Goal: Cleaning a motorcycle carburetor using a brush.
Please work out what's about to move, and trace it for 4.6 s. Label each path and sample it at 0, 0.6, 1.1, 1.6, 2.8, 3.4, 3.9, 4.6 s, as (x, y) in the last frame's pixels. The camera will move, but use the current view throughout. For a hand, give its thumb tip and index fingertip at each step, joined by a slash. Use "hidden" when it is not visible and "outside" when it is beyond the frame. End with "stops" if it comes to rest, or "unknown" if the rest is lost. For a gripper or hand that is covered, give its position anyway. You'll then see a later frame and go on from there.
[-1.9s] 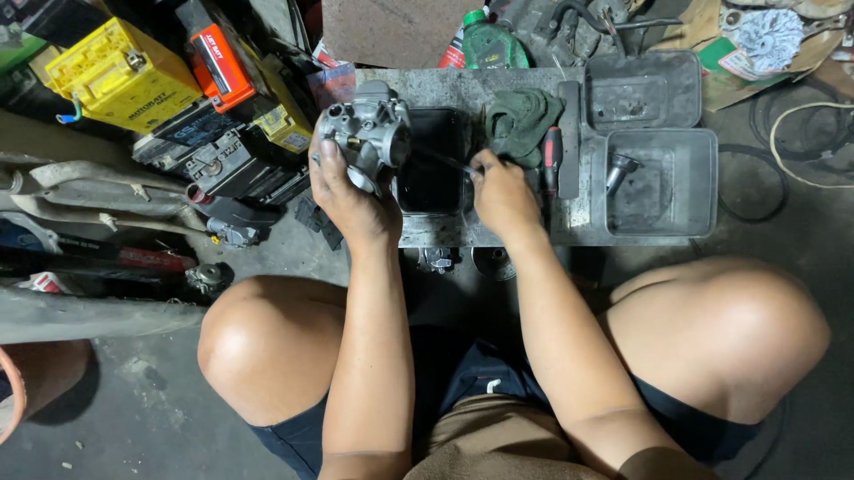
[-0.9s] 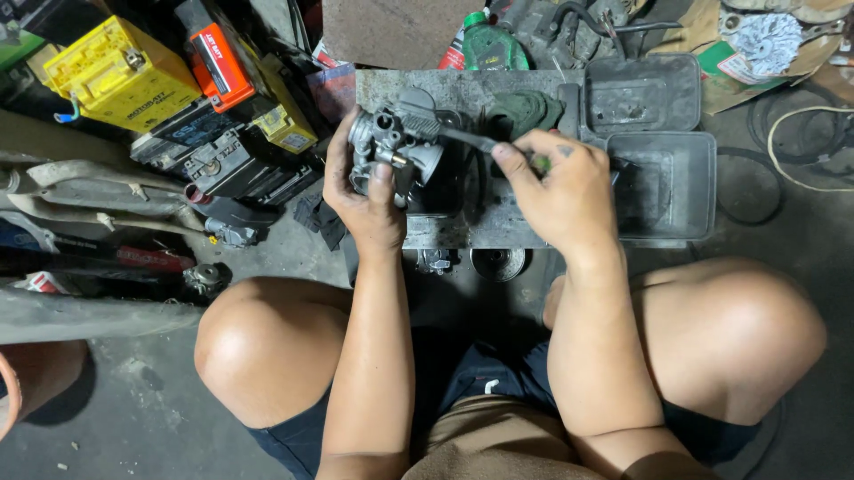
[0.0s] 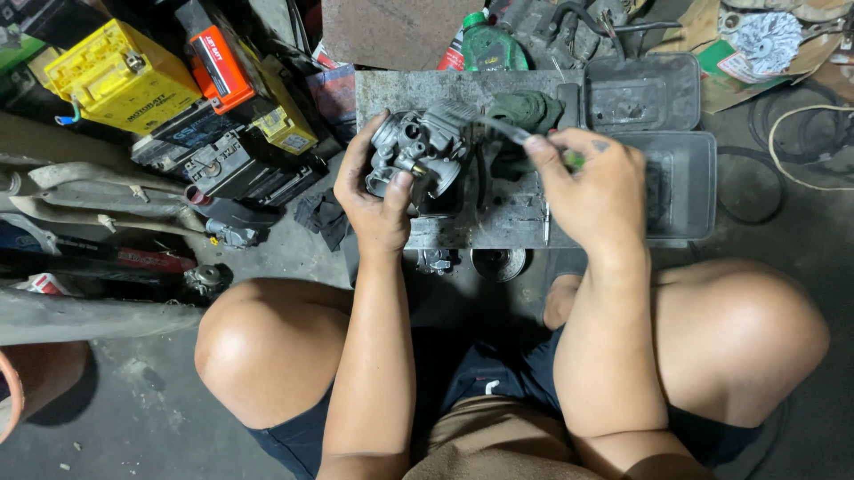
silver motorcycle carburetor: (419, 156) (425, 158) (407, 149) (388, 141) (397, 145) (398, 145) (402, 155) (406, 166)
gray and green toothbrush: (511, 132) (510, 124) (489, 141) (499, 143) (492, 148) (495, 147) (504, 152) (512, 166)
left hand: (405, 175)/(376, 114) (413, 183)/(387, 119) (374, 167)/(362, 113) (339, 152)/(345, 111) (374, 133)/(356, 116) (384, 131)/(358, 113) (397, 135)/(369, 113) (433, 157)/(406, 122)
right hand: (544, 139)/(542, 151) (535, 135)/(538, 146) (522, 151)/(518, 163) (525, 143)/(526, 156) (517, 151)/(523, 155) (517, 150)/(527, 151) (527, 150)/(535, 148) (538, 157)/(546, 156)

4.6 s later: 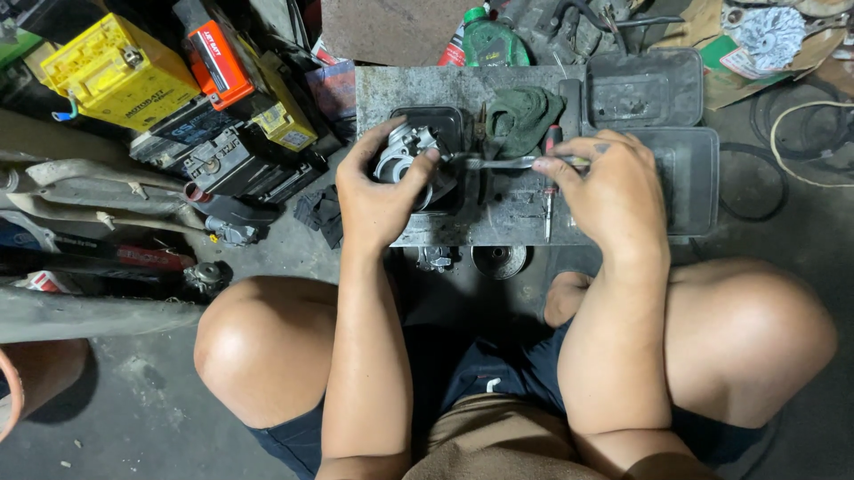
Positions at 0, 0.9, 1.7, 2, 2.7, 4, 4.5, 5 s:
silver motorcycle carburetor: (407, 163) (414, 152) (392, 140) (399, 144) (420, 152) (404, 137) (386, 134) (383, 134)
gray and green toothbrush: (514, 163) (530, 129) (493, 133) (493, 153) (502, 158) (479, 162) (437, 190) (427, 171)
left hand: (435, 154)/(407, 119) (380, 126)/(383, 113) (335, 130)/(357, 112) (346, 140)/(360, 116) (382, 146)/(379, 113) (360, 139)/(359, 115) (345, 140)/(324, 113) (343, 141)/(333, 110)
right hand: (540, 154)/(548, 152) (551, 138)/(559, 147) (515, 139)/(521, 147) (517, 154)/(524, 160) (530, 158)/(537, 159) (508, 159)/(506, 163) (463, 206)/(454, 218) (448, 191)/(429, 185)

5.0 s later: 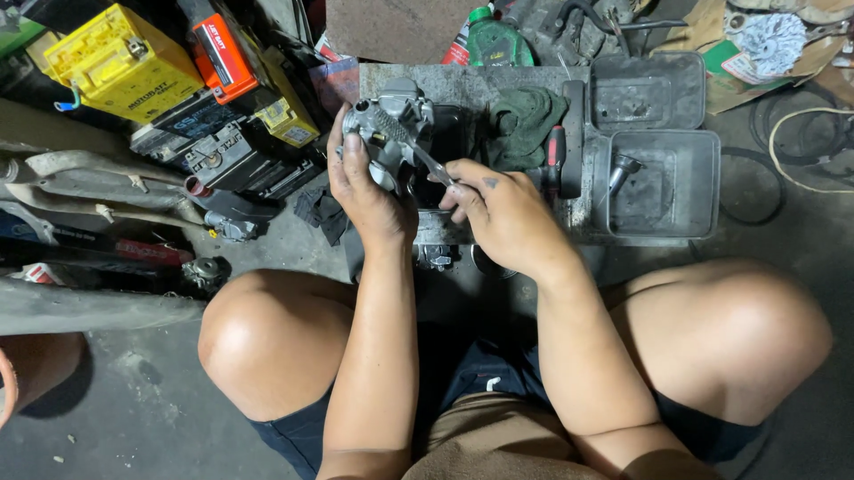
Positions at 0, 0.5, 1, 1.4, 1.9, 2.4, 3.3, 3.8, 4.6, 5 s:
silver motorcycle carburetor: (390, 129) (389, 127) (398, 135) (411, 137) (418, 139) (414, 139) (424, 144) (430, 146) (431, 147) (413, 142)
gray and green toothbrush: (432, 167) (424, 191) (457, 166) (478, 170) (480, 173) (497, 165) (507, 183) stops
left hand: (350, 135)/(340, 104) (343, 141)/(336, 108) (384, 140)/(350, 102) (397, 147)/(366, 102) (424, 154)/(377, 102) (429, 161)/(371, 109) (451, 174)/(389, 117) (458, 173)/(401, 118) (454, 180)/(402, 122) (410, 172)/(366, 116)
right hand: (453, 187)/(435, 181) (449, 207)/(433, 214) (480, 189)/(462, 191) (509, 177)/(490, 172) (507, 180)/(490, 176) (524, 176)/(505, 165) (539, 188)/(515, 180) (533, 187)/(512, 179) (536, 191)/(513, 182) (539, 185)/(518, 183)

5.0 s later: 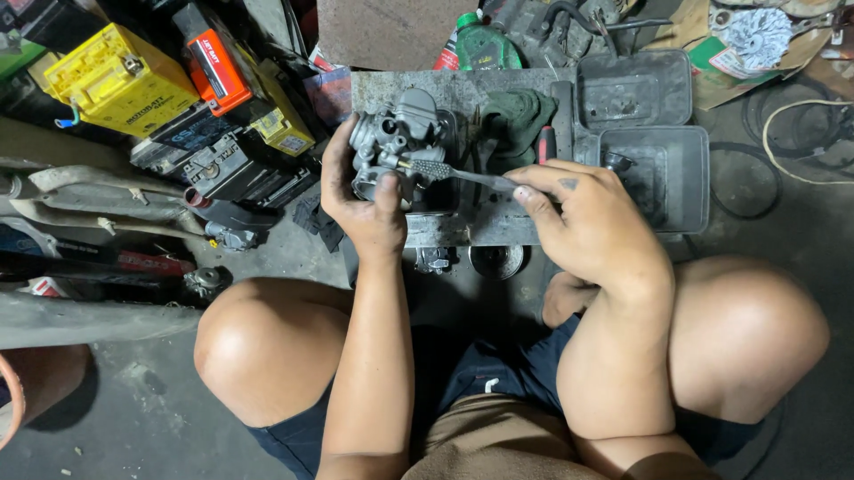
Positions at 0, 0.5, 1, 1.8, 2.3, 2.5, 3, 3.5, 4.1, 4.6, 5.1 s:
silver motorcycle carburetor: (398, 145) (394, 144) (431, 164) (463, 196) (454, 159) (443, 156) (425, 164) (408, 159) (404, 164) (420, 170) (423, 170)
gray and green toothbrush: (490, 181) (486, 181) (497, 134) (487, 147) (506, 103) (491, 102) (507, 103) (466, 161) (481, 132) (477, 160) (496, 161)
left hand: (395, 175)/(351, 122) (381, 176)/(345, 121) (424, 169)/(405, 116) (398, 144)/(461, 133) (439, 177)/(434, 128) (402, 157)/(420, 131) (366, 144)/(410, 126) (356, 145)/(374, 118) (361, 146)/(367, 116) (385, 143)/(405, 125) (394, 149)/(405, 123)
right hand: (522, 184)/(502, 182) (515, 185)/(500, 179) (514, 158)/(507, 144) (484, 182)/(501, 179) (478, 153)/(490, 139) (462, 152)/(479, 139) (523, 129)/(519, 121) (476, 180)/(487, 163) (487, 131)/(496, 141) (485, 149)/(494, 163) (508, 150)/(515, 161)

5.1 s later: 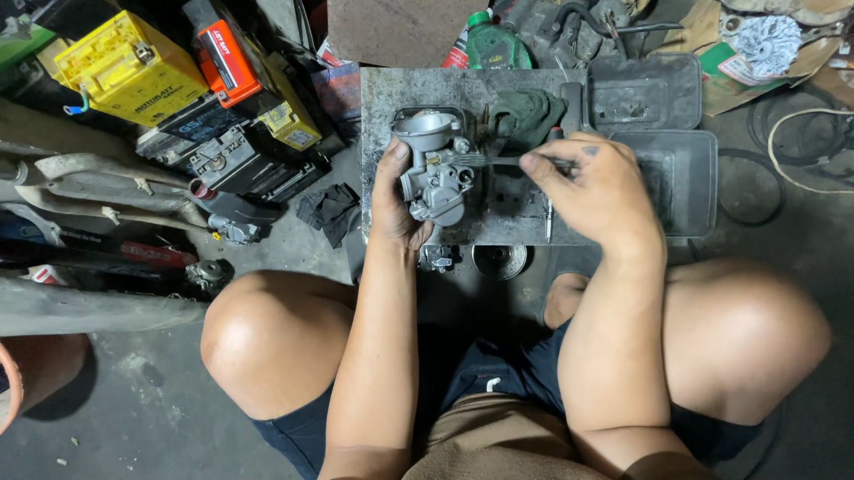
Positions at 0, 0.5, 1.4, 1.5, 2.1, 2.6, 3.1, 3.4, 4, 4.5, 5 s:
silver motorcycle carburetor: (432, 168) (409, 165) (398, 161) (402, 162) (400, 155) (425, 159) (431, 158) (415, 157) (380, 151) (377, 150) (375, 147)
gray and green toothbrush: (507, 161) (513, 155) (508, 162) (506, 162) (516, 144) (501, 160) (491, 161) (483, 162) (475, 150) stops
left hand: (405, 147)/(416, 121) (369, 146)/(403, 129) (353, 137)/(398, 122) (356, 137)/(400, 121) (380, 155)/(355, 109) (460, 175)/(398, 107) (461, 174)/(409, 108) (447, 170)/(381, 105) (360, 159)/(327, 112) (362, 149)/(330, 106) (341, 139)/(336, 127)
right hand: (521, 150)/(526, 161) (526, 144)/(535, 159) (518, 154)/(526, 166) (514, 149)/(519, 166) (532, 141)/(536, 150) (521, 177)/(514, 161) (470, 180)/(485, 175) (491, 178)/(495, 158) (493, 140)/(496, 162) (493, 148)/(501, 173) (496, 144)/(502, 164)

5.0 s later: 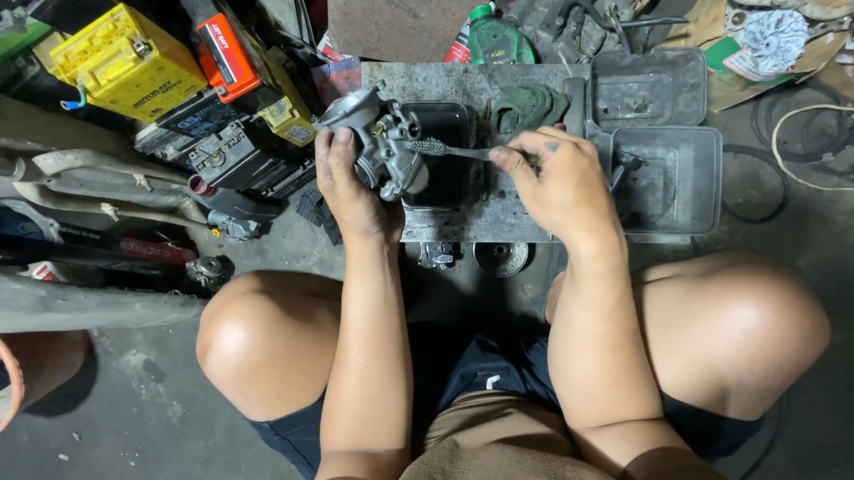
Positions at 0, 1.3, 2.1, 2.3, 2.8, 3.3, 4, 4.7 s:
silver motorcycle carburetor: (376, 144) (377, 148) (385, 146) (374, 146) (396, 148) (416, 158) (407, 154) (410, 149)
gray and green toothbrush: (478, 153) (474, 158) (482, 147) (494, 154) (492, 157) (502, 163) (526, 158) (516, 174)
left hand: (342, 135)/(337, 123) (336, 141)/(340, 126) (334, 134)/(360, 112) (327, 136)/(349, 108) (348, 135)/(378, 105) (368, 137)/(410, 105) (369, 146)/(374, 103) (367, 130)/(399, 115)
right hand: (499, 141)/(505, 161) (491, 153)/(502, 167) (502, 146)/(498, 179) (520, 151)/(518, 181) (506, 147)/(504, 172) (524, 162)/(523, 185) (548, 155)/(549, 182) (536, 168)/(537, 182)

